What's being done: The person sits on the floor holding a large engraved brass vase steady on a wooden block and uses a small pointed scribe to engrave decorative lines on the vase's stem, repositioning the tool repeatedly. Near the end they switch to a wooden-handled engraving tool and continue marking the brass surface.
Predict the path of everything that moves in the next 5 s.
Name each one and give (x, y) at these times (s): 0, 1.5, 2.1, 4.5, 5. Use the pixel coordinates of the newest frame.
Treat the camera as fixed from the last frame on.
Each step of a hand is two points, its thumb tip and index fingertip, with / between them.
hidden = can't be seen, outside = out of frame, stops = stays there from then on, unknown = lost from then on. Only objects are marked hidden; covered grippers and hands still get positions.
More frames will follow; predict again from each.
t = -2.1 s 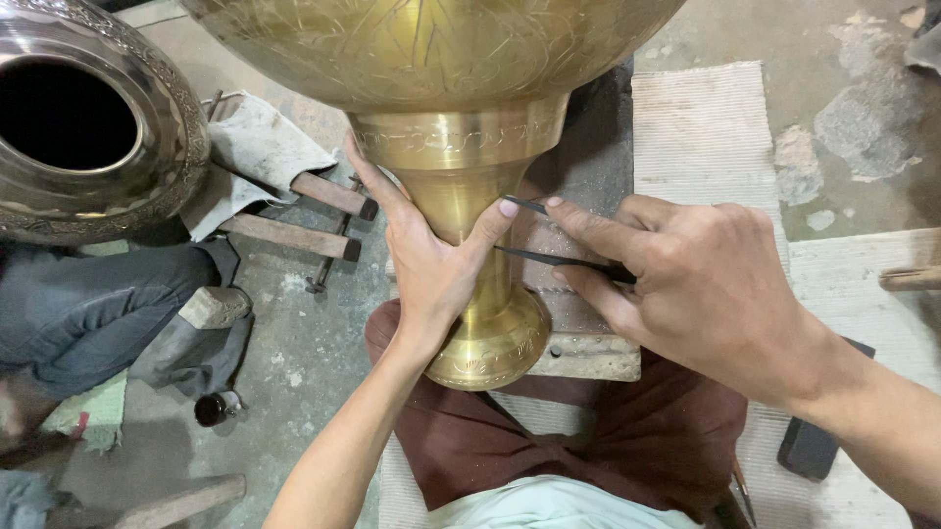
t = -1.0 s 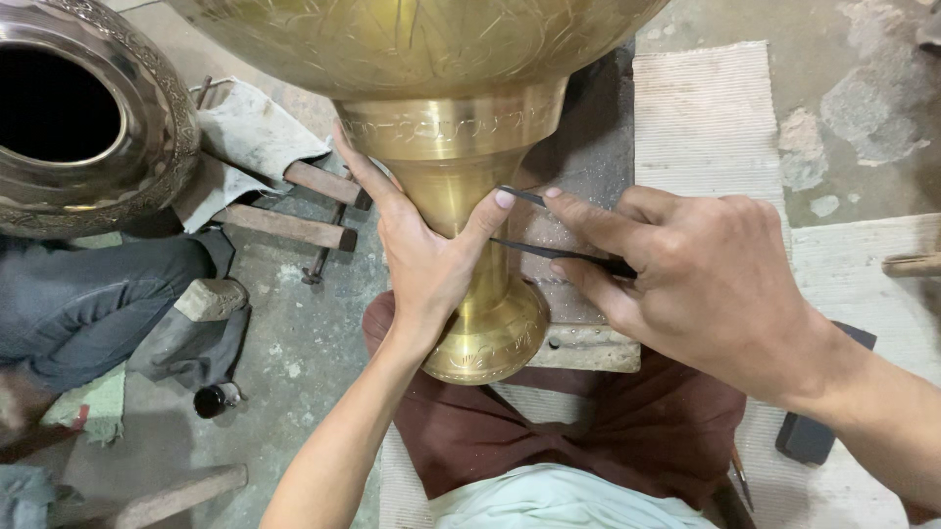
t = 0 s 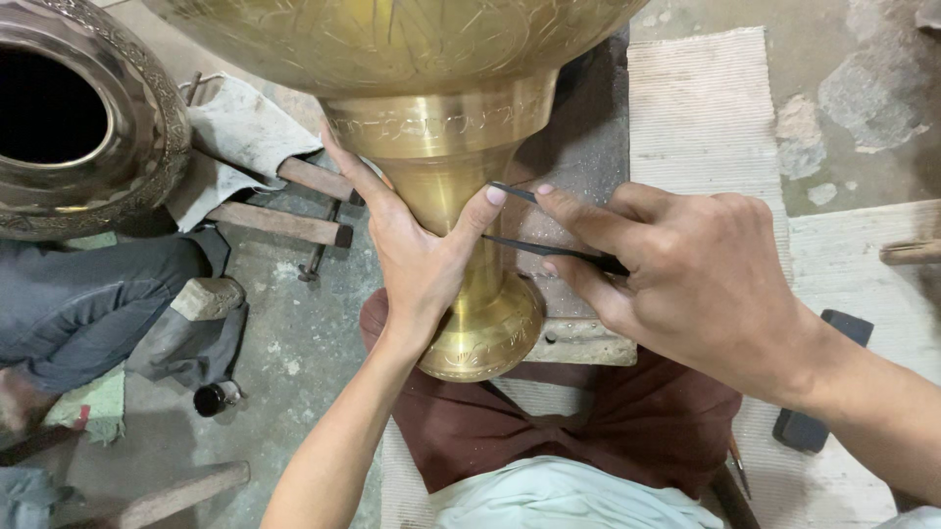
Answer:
large engraved brass vase: (440, 121) (439, 124) (434, 125) (453, 103) (453, 115)
black metal divider scribe: (576, 238) (585, 190) (584, 181) hidden (631, 232)
left hand: (499, 188)/(315, 133) (487, 188)/(343, 134) (486, 188)/(341, 135) (453, 258)/(416, 133) (526, 190)/(324, 117)
right hand: (557, 264)/(544, 195) (593, 196)/(542, 177) (615, 175)/(537, 174) unknown

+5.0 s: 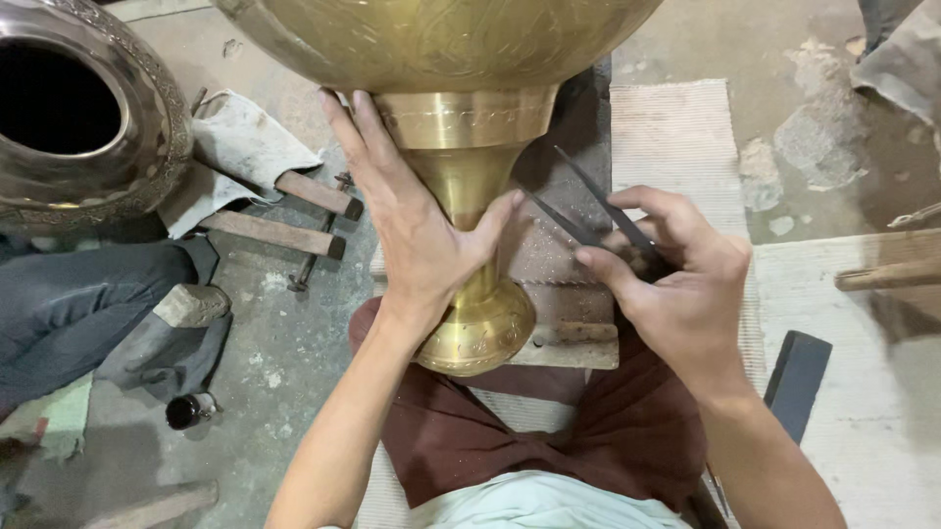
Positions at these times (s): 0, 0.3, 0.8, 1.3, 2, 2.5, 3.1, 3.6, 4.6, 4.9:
black metal divider scribe: (615, 228) (598, 221) (591, 223) (589, 225) (591, 227) (589, 227) (589, 227) (589, 228) (512, 221) (513, 222)
left hand: (521, 192)/(351, 108) (506, 190)/(359, 113) (502, 191)/(358, 122) (495, 198)/(361, 130) (496, 197)/(362, 132) (496, 198)/(359, 131) (496, 197)/(359, 130) (499, 191)/(359, 125) (424, 201)/(348, 110) (432, 201)/(346, 111)
right hand: (584, 249)/(617, 195) (571, 245)/(599, 198) (563, 243)/(595, 199) (561, 243)/(591, 198) (562, 242)/(591, 199) (560, 243)/(591, 202) (560, 242)/(589, 201) (561, 243)/(587, 200) (534, 282)/(496, 219) (547, 276)/(495, 222)

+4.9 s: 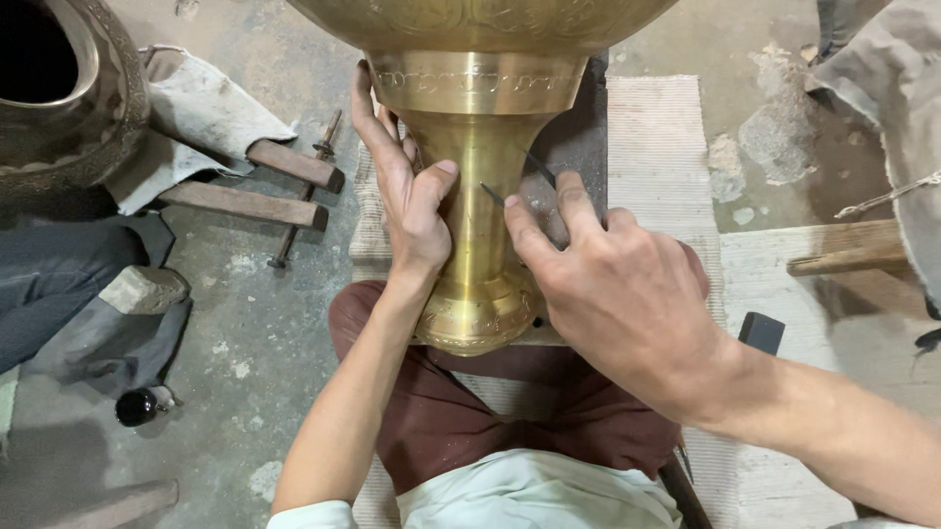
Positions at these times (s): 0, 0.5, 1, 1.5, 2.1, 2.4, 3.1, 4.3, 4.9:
large engraved brass vase: (475, 97) (474, 97) (470, 95) (467, 100) (453, 102) (446, 105) (447, 103) (476, 79) (472, 79)
black metal divider scribe: (540, 198) (541, 200) (548, 203) (582, 203) (583, 170) (581, 166) (583, 157) hidden hidden
left hand: (450, 176)/(360, 76) (455, 165)/(361, 75) (475, 150)/(351, 78) (513, 158)/(351, 82) (505, 168)/(358, 89) (499, 171)/(368, 92) (499, 167)/(371, 91) (511, 184)/(428, 105) (417, 143)/(498, 150)
right hand: (572, 252)/(520, 198) (577, 253)/(528, 198) (583, 228)/(562, 179) (566, 232)/(561, 174) (587, 192)/(550, 167) (604, 173)/(545, 166) (592, 158)/(545, 157) unknown

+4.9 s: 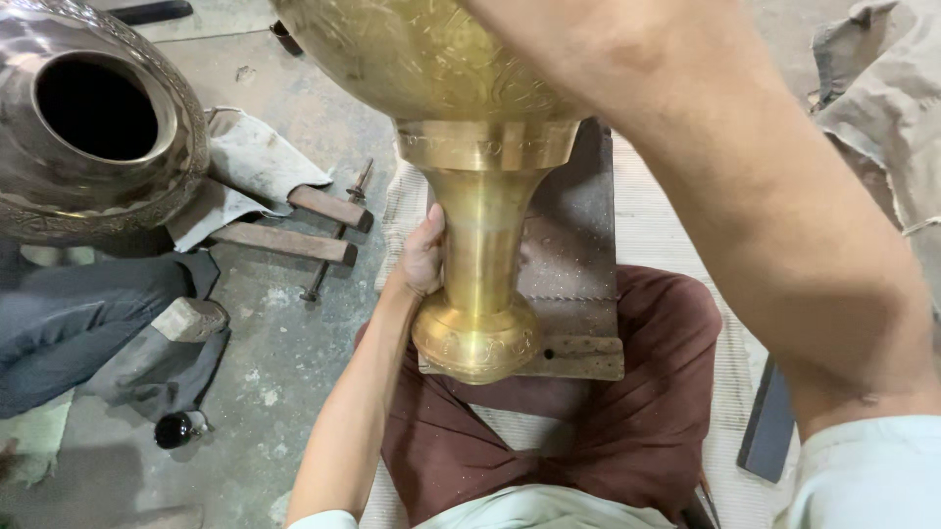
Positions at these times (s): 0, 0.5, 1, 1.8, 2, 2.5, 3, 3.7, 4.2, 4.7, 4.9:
large engraved brass vase: (482, 138) (485, 144) (498, 148) (494, 153) (494, 155) (491, 153) (495, 152) (476, 154) stops
black metal divider scribe: hidden (676, 84) (633, 255) (603, 244) (603, 245) (599, 245) (598, 246) (554, 241) (550, 242) (540, 254) (549, 252)
left hand: (434, 193)/(507, 197) (483, 237)/(398, 165) (542, 212)/(431, 137) (525, 216)/(429, 149) (524, 217)/(430, 150) (522, 218)/(429, 148) (526, 216)/(432, 150) (450, 219)/(383, 134) (458, 224)/(384, 141) (476, 206)/(379, 140) (507, 206)/(378, 146)

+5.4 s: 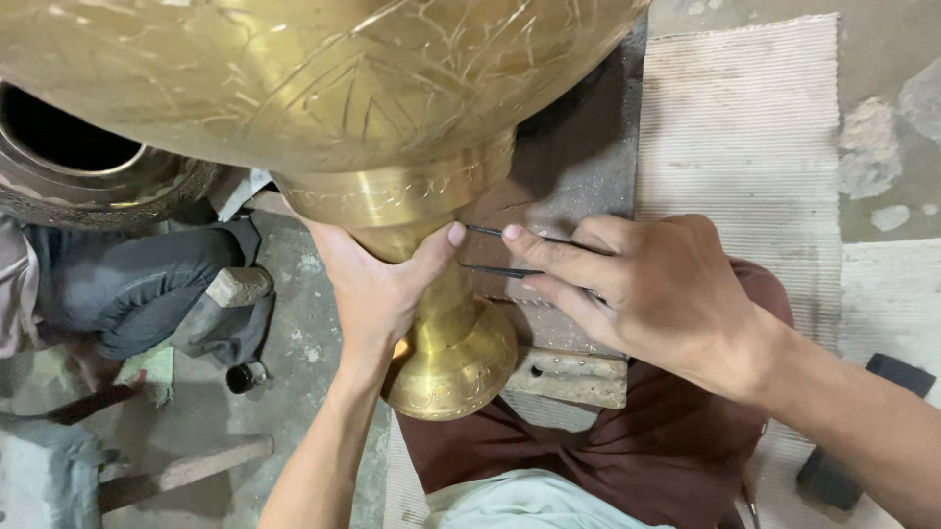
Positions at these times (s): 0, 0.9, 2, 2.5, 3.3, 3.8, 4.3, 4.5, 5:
large engraved brass vase: (388, 165) (375, 165) (385, 171) (388, 171) (380, 168) (368, 163) (364, 162) (362, 159) (388, 157)
black metal divider scribe: (541, 256) (549, 216) (559, 272) (556, 267) (542, 246) (551, 220) (539, 217) (536, 218) (713, 297)
left hand: (456, 232)/(341, 158) (449, 238)/(364, 180) (471, 233)/(248, 185) (471, 233)/(250, 190) (451, 232)/(248, 196) (445, 236)/(248, 208) (433, 243)/(310, 178) (448, 230)/(246, 205) (404, 252)/(271, 171)
right hand: (537, 295)/(509, 241) (563, 207)/(509, 226) (549, 310)/(540, 239) (537, 308)/(528, 238) (540, 279)/(522, 238) (552, 214)/(519, 224) (560, 207)/(518, 213) (568, 203)/(522, 209) (660, 319)/(697, 268)

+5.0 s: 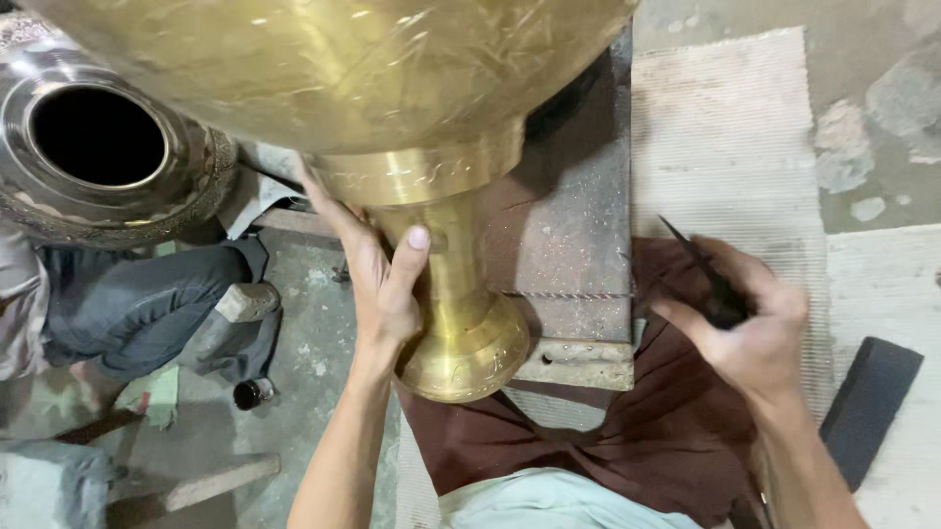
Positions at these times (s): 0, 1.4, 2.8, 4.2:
large engraved brass vase: (409, 153) (429, 150) (467, 145) (446, 181)
black metal divider scribe: (709, 282) (795, 414) stops
wooden-handled engraving tool: hidden hidden (857, 365) (531, 270)
left hand: (427, 236)/(301, 169) (463, 292)/(410, 195) (481, 302)/(482, 189) (439, 348)/(412, 238)
right hand: (661, 299)/(693, 249) (749, 463)/(750, 436) (819, 346)/(876, 330) (468, 254)/(477, 247)

